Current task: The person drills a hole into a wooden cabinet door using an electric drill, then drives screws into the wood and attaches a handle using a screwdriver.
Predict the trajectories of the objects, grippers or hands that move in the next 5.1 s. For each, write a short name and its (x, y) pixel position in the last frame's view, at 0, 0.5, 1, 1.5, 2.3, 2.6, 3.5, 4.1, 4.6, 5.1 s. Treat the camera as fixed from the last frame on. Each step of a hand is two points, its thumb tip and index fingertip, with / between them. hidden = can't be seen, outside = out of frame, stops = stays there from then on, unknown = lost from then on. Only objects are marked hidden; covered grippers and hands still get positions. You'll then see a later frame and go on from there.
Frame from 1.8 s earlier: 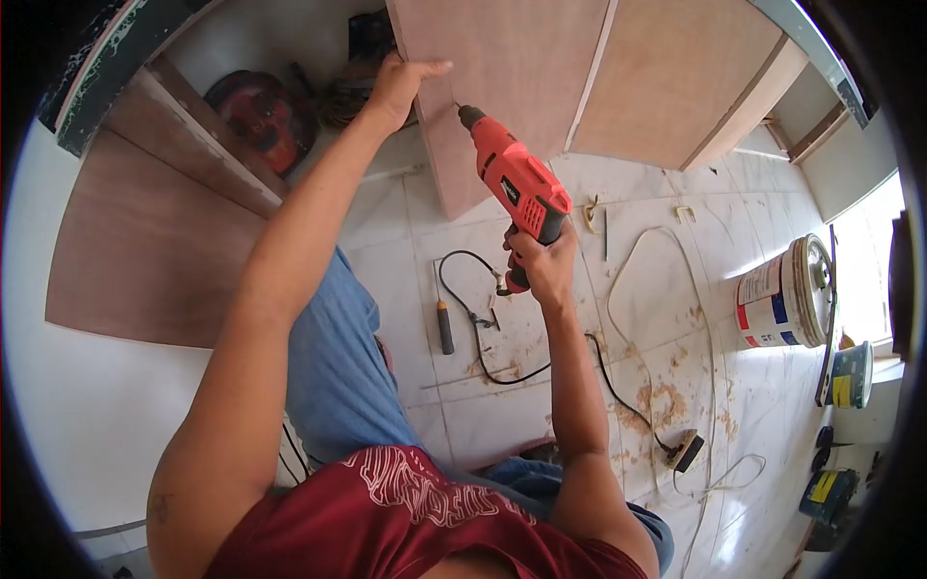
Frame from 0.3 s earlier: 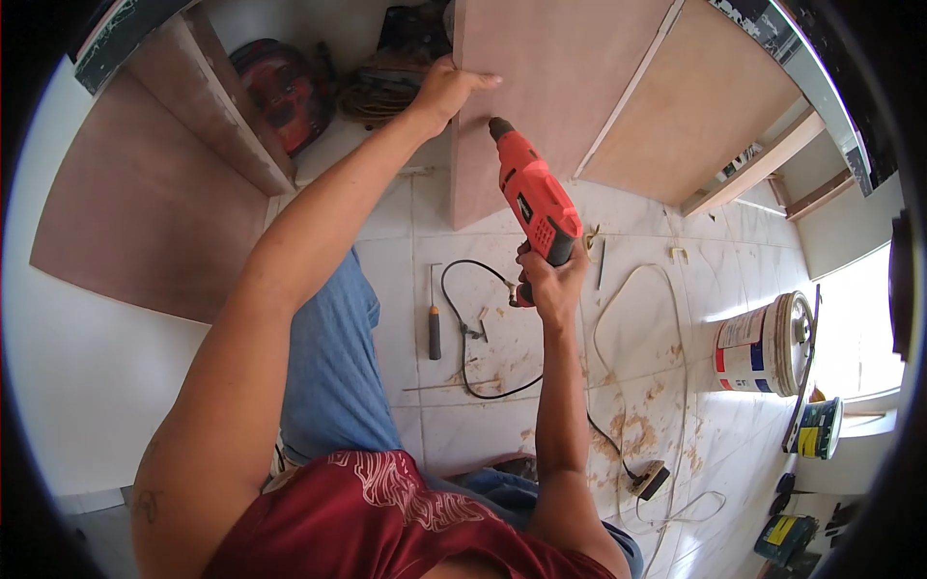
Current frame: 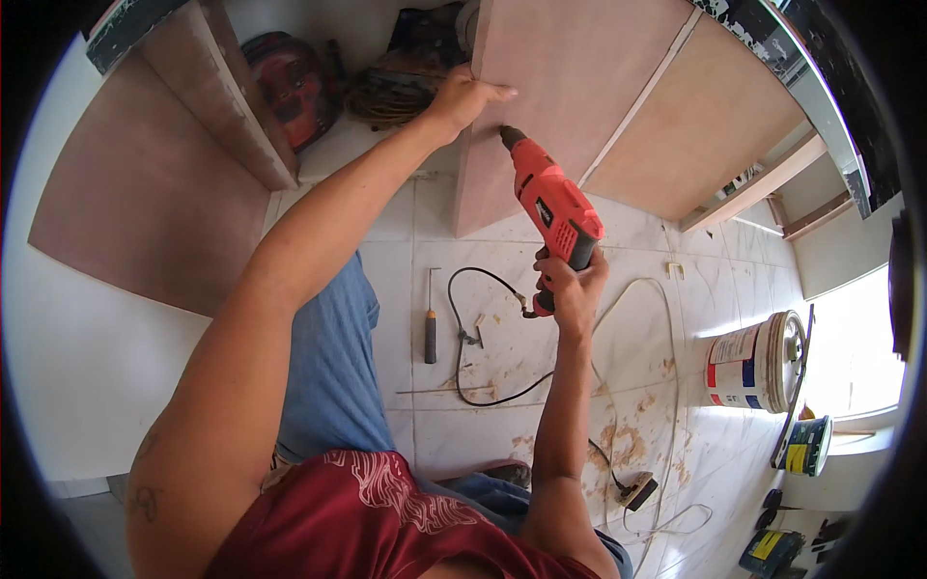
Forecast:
red corded electric drill: (555, 210) (558, 213) (547, 215) (551, 210) (548, 214) (547, 214) (543, 210) (602, 239) (694, 269) (649, 329)
wooden cabinet door: (565, 94) (558, 97) (569, 94) (566, 84) (567, 93) (571, 85) (566, 85) (563, 85) (546, 126) (560, 105)
left hand: (514, 93)/(515, 78) (512, 91)/(512, 74) (514, 86)/(514, 73) (512, 92)/(514, 76) (514, 91)/(516, 79) (515, 85)/(514, 71) (513, 90)/(513, 74) (505, 87)/(504, 75) (505, 119)/(494, 99) (515, 129)/(508, 103)
right hand: (549, 260)/(554, 244) (552, 264)/(549, 243) (532, 269)/(531, 256) (546, 263)/(551, 247) (539, 264)/(535, 242) (533, 269)/(534, 250) (532, 261)/(529, 237) (592, 293)/(585, 262) (657, 297)/(707, 272) (621, 344)/(657, 327)

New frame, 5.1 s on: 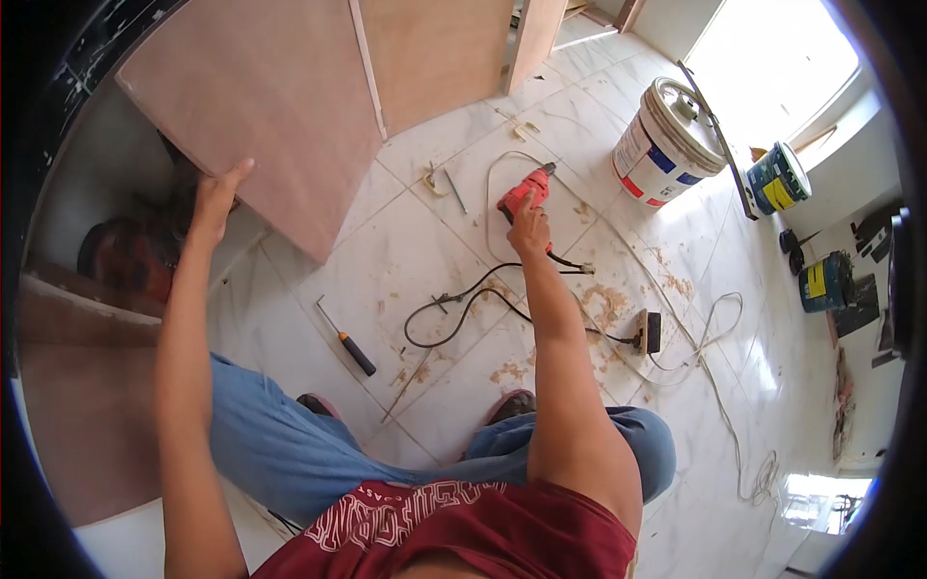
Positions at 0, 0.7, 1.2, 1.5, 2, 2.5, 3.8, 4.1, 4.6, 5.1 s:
wooden cabinet door: (268, 109) (345, 201) (392, 215) (398, 175) (385, 133) (387, 75) (370, 57) (363, 47) (375, 129) (383, 110)
black and orange screwdriver: (350, 346) (350, 346) (350, 346) (350, 346) (350, 346) (350, 346) (350, 346) (350, 346) (350, 346) (322, 224)
left hand: (248, 160)/(239, 143) (321, 196)/(324, 176) (383, 373)/(383, 368) (340, 297)/(341, 295) (322, 301)/(316, 302) (358, 147)/(363, 140) (372, 157)/(375, 152) (364, 155)/(365, 142) (364, 312)/(372, 294) (330, 219)/(310, 188)
right hand: (517, 228)/(535, 189) (392, 181)/(400, 143) (396, 141)/(391, 120) (412, 136)/(413, 118) (406, 140)/(408, 131) (412, 153)/(411, 148) (380, 175)/(377, 146) (374, 175)/(374, 132) (377, 175)/(386, 132) (392, 170)/(392, 139)

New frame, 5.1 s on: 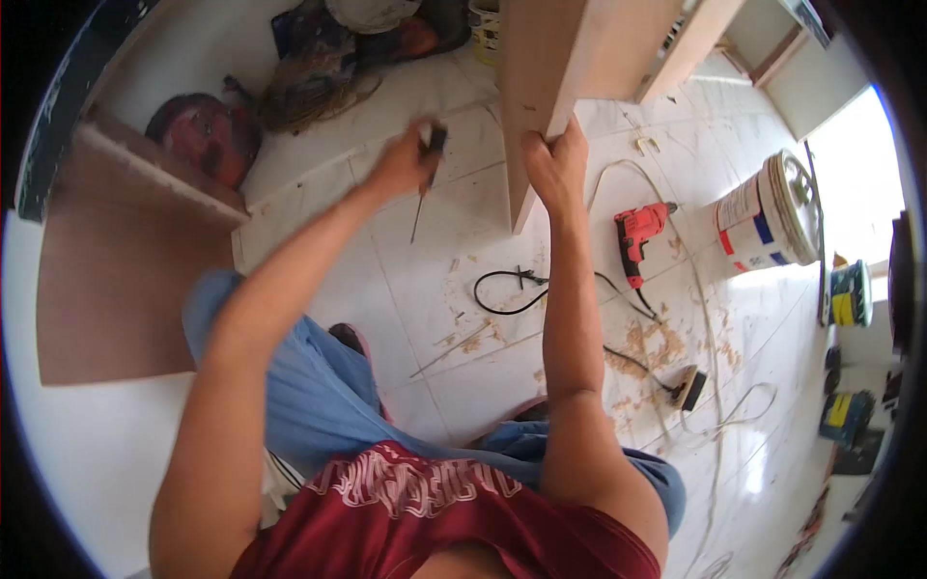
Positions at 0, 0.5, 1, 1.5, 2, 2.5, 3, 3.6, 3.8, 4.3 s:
wooden cabinet door: (543, 72) (562, 65) (557, 69) (559, 62) (563, 51) (571, 45) (553, 41) (518, 23) (530, 27) (519, 30)
black and orange screwdriver: (430, 162) (416, 94) (423, 96) (425, 108) (425, 98) (433, 114) (415, 107) (393, 98) (398, 92) (381, 100)
small metal screw: (530, 107) (530, 107) (526, 107) (527, 108) (529, 107) (542, 107) (522, 104) (485, 102) (494, 100) (465, 99)
left hand: (442, 160)/(430, 122) (390, 84)/(371, 75) (395, 88)/(374, 78) (396, 100)/(381, 96) (383, 83)/(379, 76) (385, 113)/(398, 118) (369, 97)/(381, 99) (353, 80)/(349, 92) (346, 78)/(347, 78) (328, 97)/(333, 91)
right hand: (533, 135)/(541, 105) (549, 129)/(550, 121) (546, 133)/(545, 120) (544, 130)/(544, 117) (548, 130)/(548, 112) (557, 130)/(559, 113) (533, 132)/(540, 112) (495, 132)/(516, 95) (508, 134)/(525, 102) (489, 129)/(502, 109)

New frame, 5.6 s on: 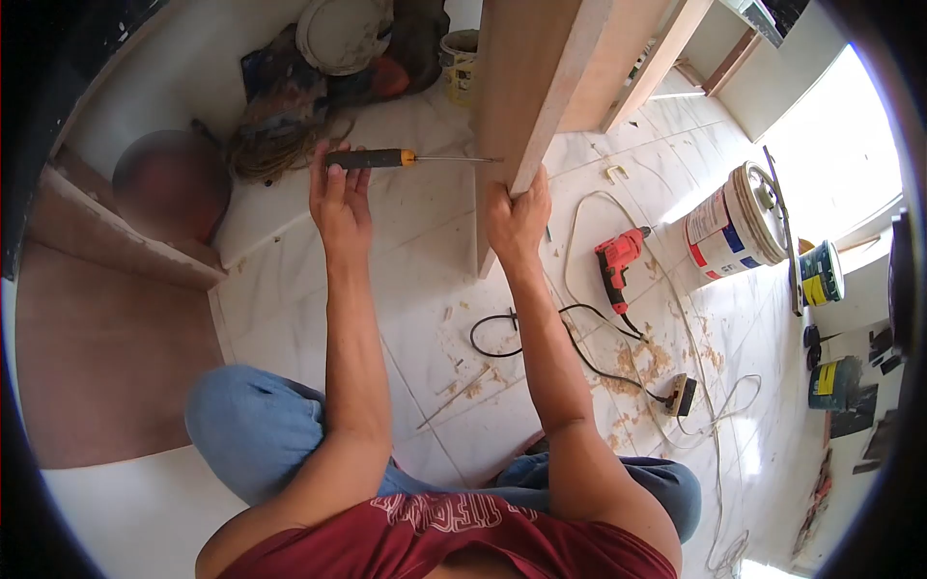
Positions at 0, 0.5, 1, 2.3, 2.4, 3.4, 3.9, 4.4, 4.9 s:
wooden cabinet door: (529, 87) (533, 88) (527, 86) (543, 82) (551, 90) (584, 117) (577, 102) (589, 63) (591, 54)
black and orange screwdriver: (391, 158) (395, 161) (393, 160) (411, 166) (426, 176) (500, 186) (488, 193) (484, 191) (484, 184)
small metal screw: (495, 159) (502, 161) (492, 161) (515, 162) (530, 164) (587, 163) stops
left hand: (330, 162)/(328, 139) (341, 158)/(344, 140) (347, 155)/(337, 147) (368, 148)/(378, 144) (397, 159)/(403, 164) (488, 202)/(501, 195) (482, 184)/(496, 199) (474, 176)/(492, 198) (477, 162)/(495, 171)
right hand: (499, 186)/(514, 157) (508, 188)/(522, 158) (505, 188)/(523, 153) (528, 185)/(540, 161) (545, 184)/(551, 167) (598, 180)/(596, 163) (591, 182)/(593, 165) stops

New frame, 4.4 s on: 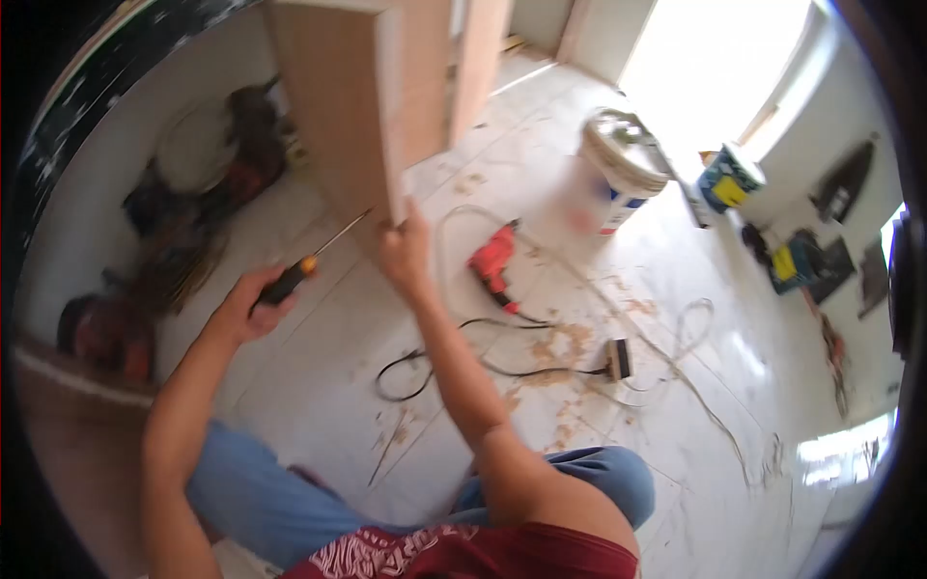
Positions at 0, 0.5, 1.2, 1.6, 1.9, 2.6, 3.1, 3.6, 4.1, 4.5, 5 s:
wooden cabinet door: (348, 116) (347, 106) (358, 141) (357, 140) (352, 133) (345, 132) (340, 137) (345, 141) (351, 137) (346, 130) (342, 137)
small metal screw: (368, 211) (368, 212) (364, 214) (361, 215) (358, 217) (369, 213) (360, 216) (358, 217) (362, 216) (354, 218) (351, 220)
left hand: (280, 267)/(306, 277) (271, 258)/(298, 254) (271, 268)/(299, 269) (283, 276)/(290, 254) (283, 272)/(310, 289) (287, 273)/(301, 269) (267, 264)/(295, 283) (259, 256)/(289, 268) (288, 274)/(294, 263) (263, 269)/(291, 287) (258, 263)/(286, 276)
right hand: (384, 223)/(393, 202) (390, 224)/(394, 202) (389, 223)/(386, 204) (383, 224)/(380, 205) (383, 225)/(382, 201) (391, 224)/(391, 206) (383, 226)/(383, 212) (384, 228)/(380, 217) (389, 224)/(385, 214) (381, 225)/(377, 216) (377, 234)/(372, 230)

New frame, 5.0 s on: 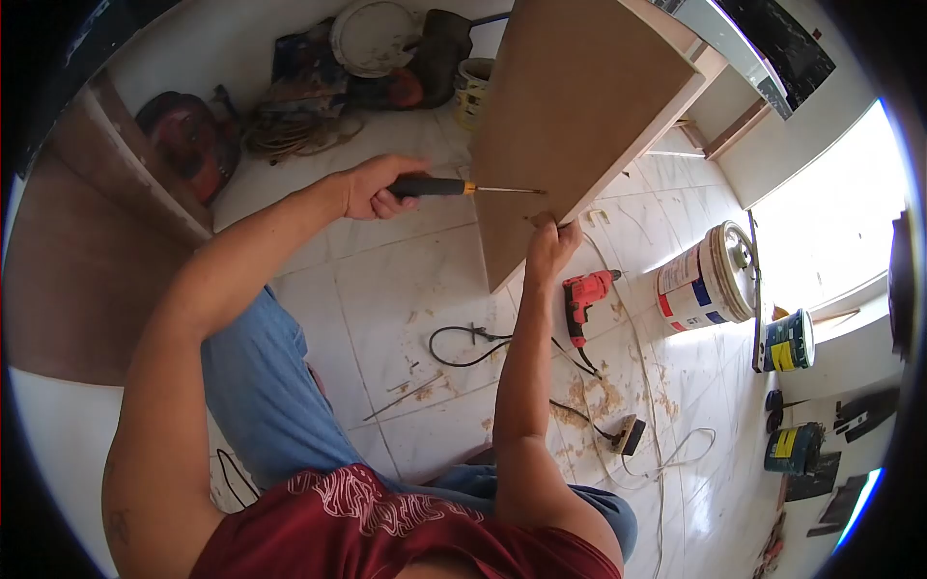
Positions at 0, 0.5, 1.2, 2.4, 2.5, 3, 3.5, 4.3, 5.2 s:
wooden cabinet door: (568, 119) (570, 116) (565, 108) (555, 106) (559, 105) (566, 121) (547, 121) (492, 100) (569, 140)
black and orange screwdriver: (452, 187) (454, 184) (459, 183) (459, 190) (455, 182) (454, 183) (420, 187) (370, 150) (465, 201)
small metal screw: (540, 191) (541, 190) (540, 193) (538, 192) (536, 192) (541, 192) (512, 188) hidden (547, 193)
left hand: (432, 169)/(446, 196) (440, 182)/(451, 168) (446, 164)/(458, 177) (446, 203)/(458, 180) (438, 183)/(452, 170) (438, 177)/(442, 179) (405, 170)/(409, 190) (354, 126)/(354, 132) (459, 193)/(468, 212)
right hand: (546, 216)/(543, 209) (547, 212)/(544, 205) (555, 217)/(551, 216) (552, 212)/(549, 205) (551, 214)/(547, 206) (544, 216)/(540, 212) (515, 214)/(522, 195) (456, 208)/(490, 185) (553, 217)/(557, 203)

